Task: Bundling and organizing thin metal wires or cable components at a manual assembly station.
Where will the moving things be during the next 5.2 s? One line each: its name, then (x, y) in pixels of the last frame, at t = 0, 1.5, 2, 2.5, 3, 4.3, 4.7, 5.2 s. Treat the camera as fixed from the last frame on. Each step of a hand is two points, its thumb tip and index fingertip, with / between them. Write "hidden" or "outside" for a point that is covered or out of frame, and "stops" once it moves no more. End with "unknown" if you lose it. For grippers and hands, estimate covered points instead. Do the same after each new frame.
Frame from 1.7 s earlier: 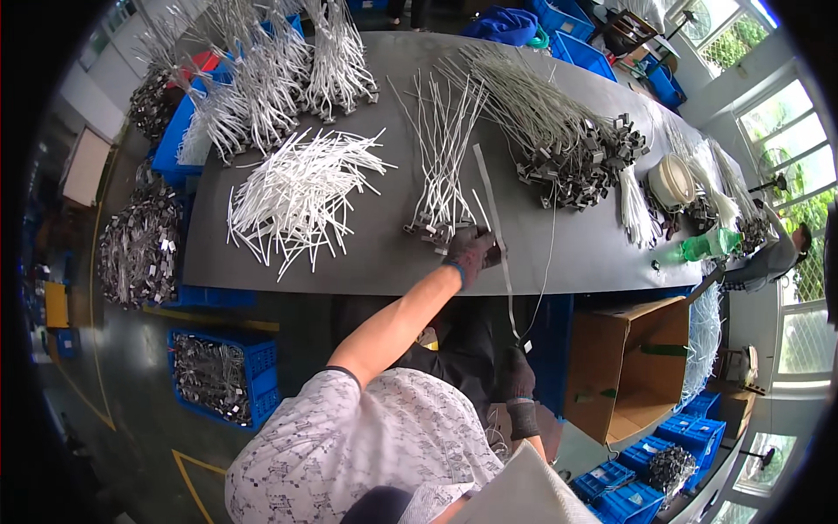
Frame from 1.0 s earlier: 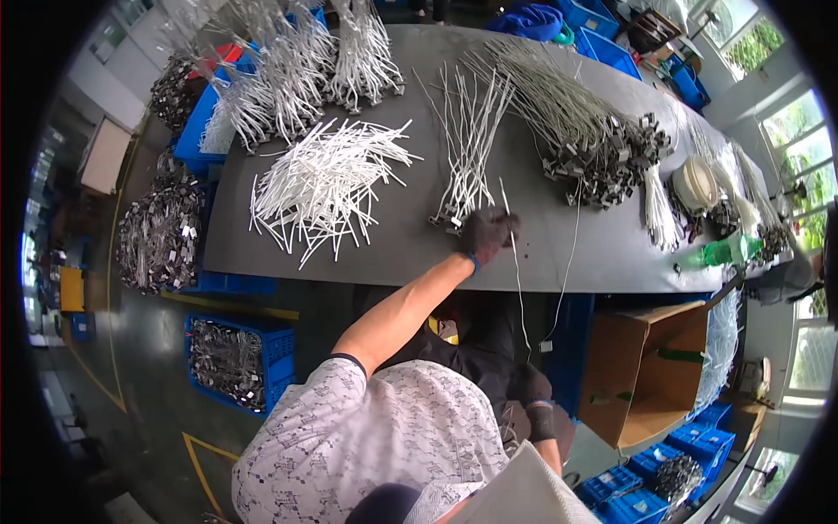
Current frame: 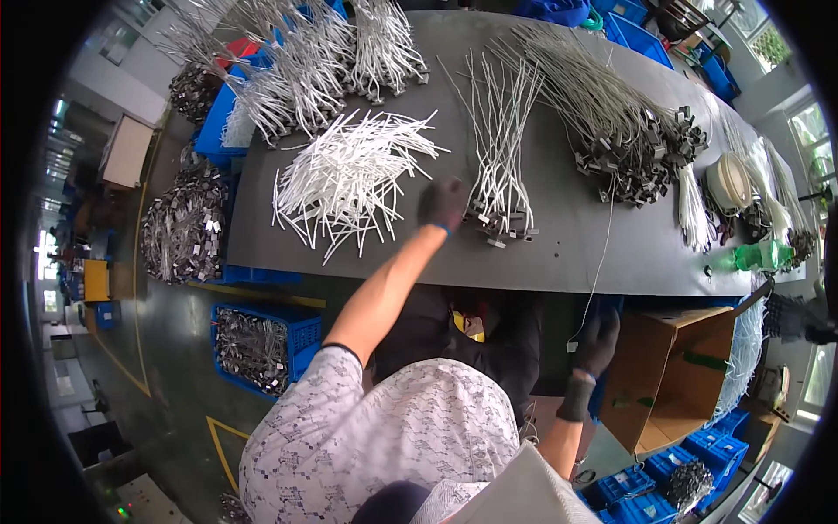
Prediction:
thin metal wire with connector: (608, 233) (547, 270) (542, 271) (562, 168) (558, 174) hidden hidden hidden
white insulating sleeve: hidden (524, 167) (531, 205) (555, 241) (552, 241) hidden hidden hidden
left hand: (467, 187)/(464, 193) (534, 189)/(535, 195) (532, 177)/(534, 185) (555, 272)/(546, 275) (550, 276)/(543, 272) (416, 196)/(417, 191) (424, 195)/(413, 196) (423, 207)/(422, 209)
right hand: (597, 318)/(611, 310) (547, 358)/(550, 355) (534, 362)/(541, 351) (543, 286)/(551, 263) (537, 282)/(553, 259) (610, 207)/(619, 204) (603, 203)/(614, 209) (598, 210)/(595, 215)

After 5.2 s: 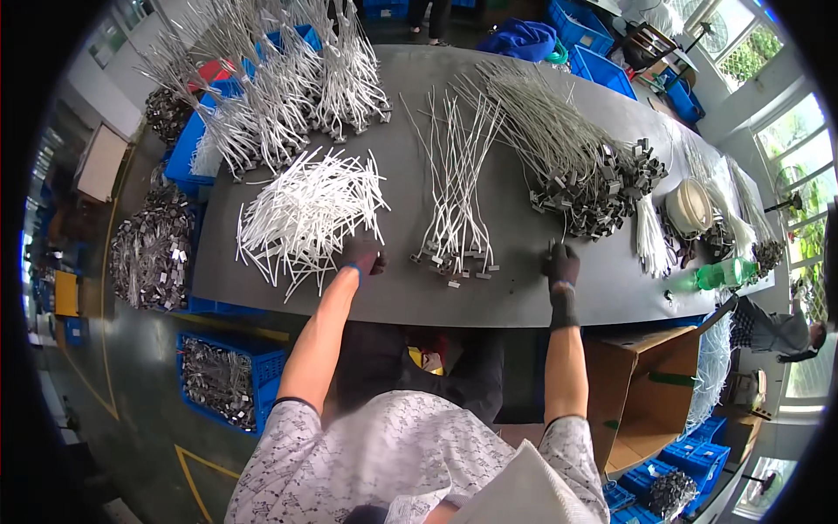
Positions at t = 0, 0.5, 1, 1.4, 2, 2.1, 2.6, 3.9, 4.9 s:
thin metal wire with connector: (566, 196) (558, 272) (497, 306) (495, 318) (471, 223) (473, 218) hidden hidden hidden
white insulating sleeve: (376, 228) (397, 234) (477, 217) (482, 246) (484, 289) (485, 284) hidden hidden hidden
thin metal wire with connector: hidden hidden hidden hidden hidden hidden hidden (574, 206) (553, 282)
left hand: (381, 246)/(380, 248) (390, 249)/(393, 245) (476, 225)/(481, 228) (487, 251)/(485, 260) (491, 310)/(495, 314) (492, 307)/(496, 310) (434, 235)/(432, 238) (379, 235)/(374, 234) (384, 246)/(385, 248)
right hand: (553, 245)/(551, 250) (530, 380)/(528, 374) (513, 395)/(517, 390) (500, 412)/(510, 400) (519, 309)/(489, 298) (520, 303)/(489, 295) (572, 237)/(590, 226) (558, 243)/(569, 246) (517, 399)/(518, 396)

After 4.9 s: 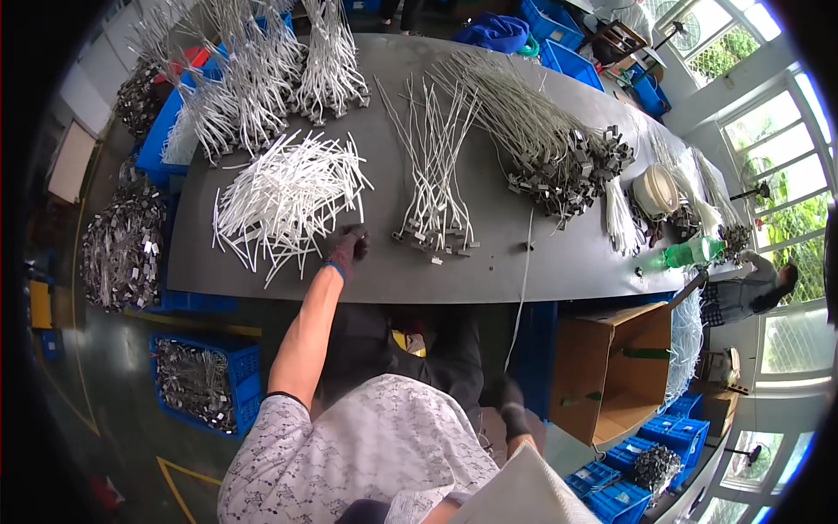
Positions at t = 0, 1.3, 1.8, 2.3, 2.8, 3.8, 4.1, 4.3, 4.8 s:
thin metal wire with connector: (526, 262) (472, 172) (471, 177) hidden hidden hidden hidden hidden hidden
white insulating sleeve: (360, 210) (489, 247) (480, 246) hidden hidden hidden hidden hidden hidden
thin metal wire with connector: hidden hidden hidden hidden (557, 209) (487, 282) (485, 287) (480, 276) (485, 211)
white insulating sleeve: hidden hidden hidden hidden hidden (426, 174) (464, 215) (466, 215) (489, 249)
left hand: (364, 227)/(364, 230) (500, 276)/(497, 278) (482, 271)/(483, 277) (365, 189)/(352, 205) (367, 208)/(357, 211) (452, 191)/(457, 197) (467, 209)/(467, 218) (472, 231)/(472, 236) (495, 258)/(493, 267)
right hand: (498, 378)/(499, 376) (495, 289)/(498, 277) (469, 284)/(487, 257) (537, 246)/(540, 254) (525, 259)/(526, 264) (492, 377)/(496, 372) (483, 380)/(485, 377) (485, 382)/(486, 379) (501, 308)/(497, 296)

